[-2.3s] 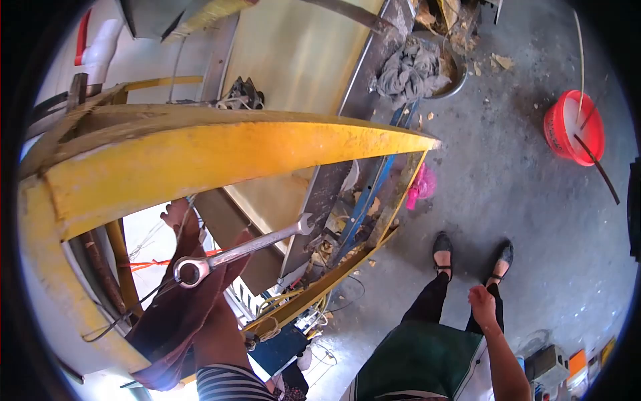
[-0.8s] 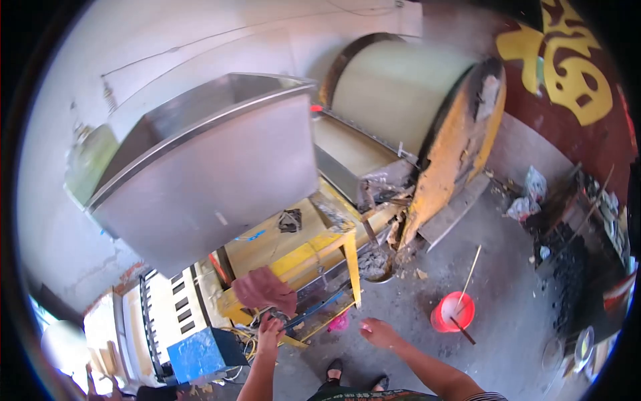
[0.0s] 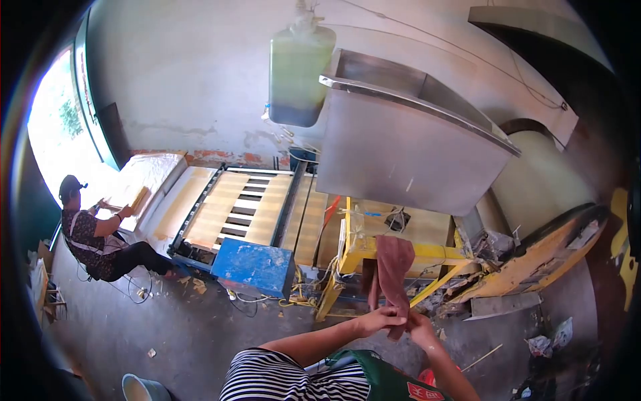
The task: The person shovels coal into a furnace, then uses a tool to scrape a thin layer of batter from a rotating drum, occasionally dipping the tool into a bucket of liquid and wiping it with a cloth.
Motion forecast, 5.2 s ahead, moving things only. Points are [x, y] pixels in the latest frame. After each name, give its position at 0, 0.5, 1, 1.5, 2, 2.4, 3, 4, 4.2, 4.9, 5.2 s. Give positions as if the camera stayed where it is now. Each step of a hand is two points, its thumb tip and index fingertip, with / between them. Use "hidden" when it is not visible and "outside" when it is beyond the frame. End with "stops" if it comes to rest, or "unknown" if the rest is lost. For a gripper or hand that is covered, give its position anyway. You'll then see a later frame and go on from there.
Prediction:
maroon cloth: [393, 276] [404, 276] [408, 276] [404, 272] [406, 272] [388, 273] [382, 254] stops
left hand: [402, 317]/[405, 320] [418, 313]/[420, 311] [418, 288]/[421, 296] [409, 289]/[417, 288] [414, 295]/[421, 296] [393, 315]/[391, 307] [463, 280]/[471, 271] [462, 256]/[462, 239] [463, 256]/[462, 238] [463, 255]/[462, 232] [464, 250]/[460, 228]
right hand: [402, 320]/[401, 318] [408, 320]/[409, 312] [402, 298]/[396, 296] [403, 312]/[404, 310] [410, 326]/[414, 320] [444, 341]/[444, 333] [469, 343]/[470, 337] [496, 266]/[494, 255] [503, 267]/[501, 258] [513, 216]/[509, 215] [506, 228]/[503, 229]

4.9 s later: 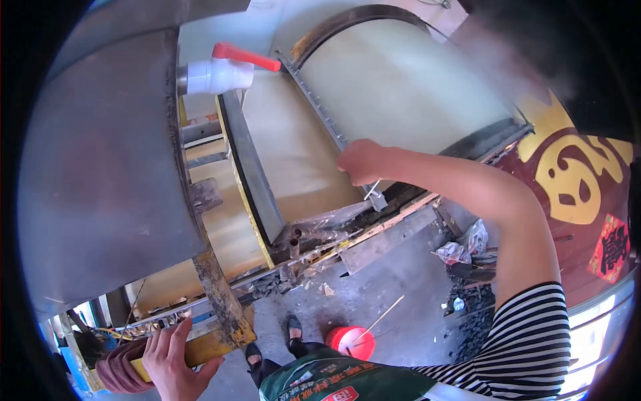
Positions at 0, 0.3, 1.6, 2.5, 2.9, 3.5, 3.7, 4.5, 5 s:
metal scraper with wooden handle: hidden hidden hidden [322, 185] [314, 179] [312, 163] [320, 161] [318, 189] [330, 222]
left hand: [219, 362]/[189, 326] [213, 356]/[184, 318] [221, 361]/[179, 326] [219, 368]/[189, 336] [220, 371]/[191, 342] [221, 371]/[192, 343] [218, 368]/[187, 338] stops
right hand: [357, 172]/[349, 169] [351, 188]/[345, 188] [349, 202]/[349, 198] [327, 191]/[329, 184] [320, 182]/[325, 172] [330, 171]/[325, 176] [335, 169]/[328, 173] [333, 203]/[332, 197] [344, 234]/[347, 224]

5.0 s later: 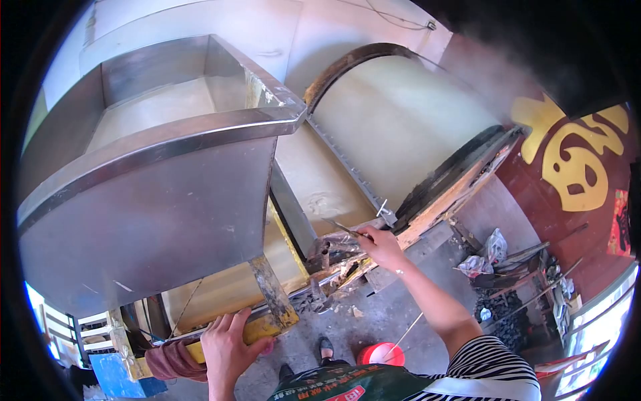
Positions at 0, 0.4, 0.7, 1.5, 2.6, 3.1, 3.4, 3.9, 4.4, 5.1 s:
metal scraper with wooden handle: [351, 232] [360, 234] [361, 226] [426, 307] [378, 361] [371, 356] [376, 351] [379, 360] [375, 366] [367, 333]
left hand: [269, 343]/[247, 316] [267, 344]/[247, 317] [267, 342]/[250, 317] [279, 342]/[271, 315] [229, 312]/[200, 297] [276, 316]/[255, 307] [290, 317]/[272, 306] [222, 314]/[203, 296] [262, 315]/[241, 303] [299, 325]/[281, 306]
right hand: [361, 239]/[364, 232] [377, 237]/[366, 242] [375, 235]/[365, 237] [432, 314]/[426, 314] [377, 364]/[377, 365] [369, 360]/[372, 356] [377, 357]/[379, 355] [379, 363]/[380, 364] [374, 368]/[376, 367] [374, 341]/[374, 336]

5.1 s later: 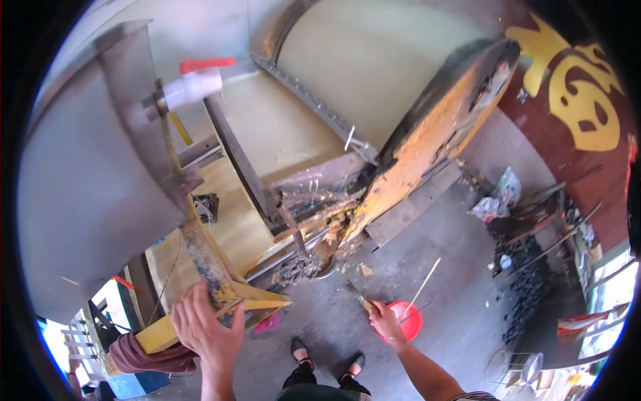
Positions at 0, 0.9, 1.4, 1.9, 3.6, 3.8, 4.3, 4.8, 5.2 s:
metal scraper with wooden handle: [363, 300] [358, 227] [324, 213] [326, 223] [340, 181] [331, 187] [344, 182] [319, 218] [325, 224]
left hand: [235, 305]/[200, 283] [225, 315]/[197, 290] [233, 306]/[200, 285] [236, 304]/[202, 280] unknown
right hand: [372, 309]/[373, 303] [359, 239]/[359, 226] [336, 222]/[334, 211] [331, 237]/[332, 218] [356, 178]/[358, 177] [347, 184]/[348, 180] [360, 192]/[360, 179] [330, 230]/[331, 219] [384, 256]/[382, 254]

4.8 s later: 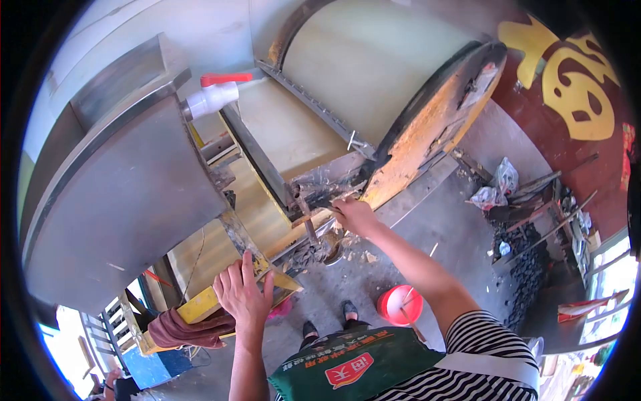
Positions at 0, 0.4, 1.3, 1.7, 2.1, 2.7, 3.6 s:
left hand: [269, 274]/[248, 253] [276, 269]/[255, 248] [224, 263]/[199, 249] [267, 257]/[250, 242] [273, 265]/[244, 243] [264, 275]/[240, 251] [264, 276]/[241, 251]
right hand: [338, 214]/[339, 205] [384, 237]/[382, 236] [386, 319]/[387, 320] [395, 290]/[394, 290] [362, 178]/[358, 179] [315, 171]/[308, 173] [309, 172]/[303, 174]

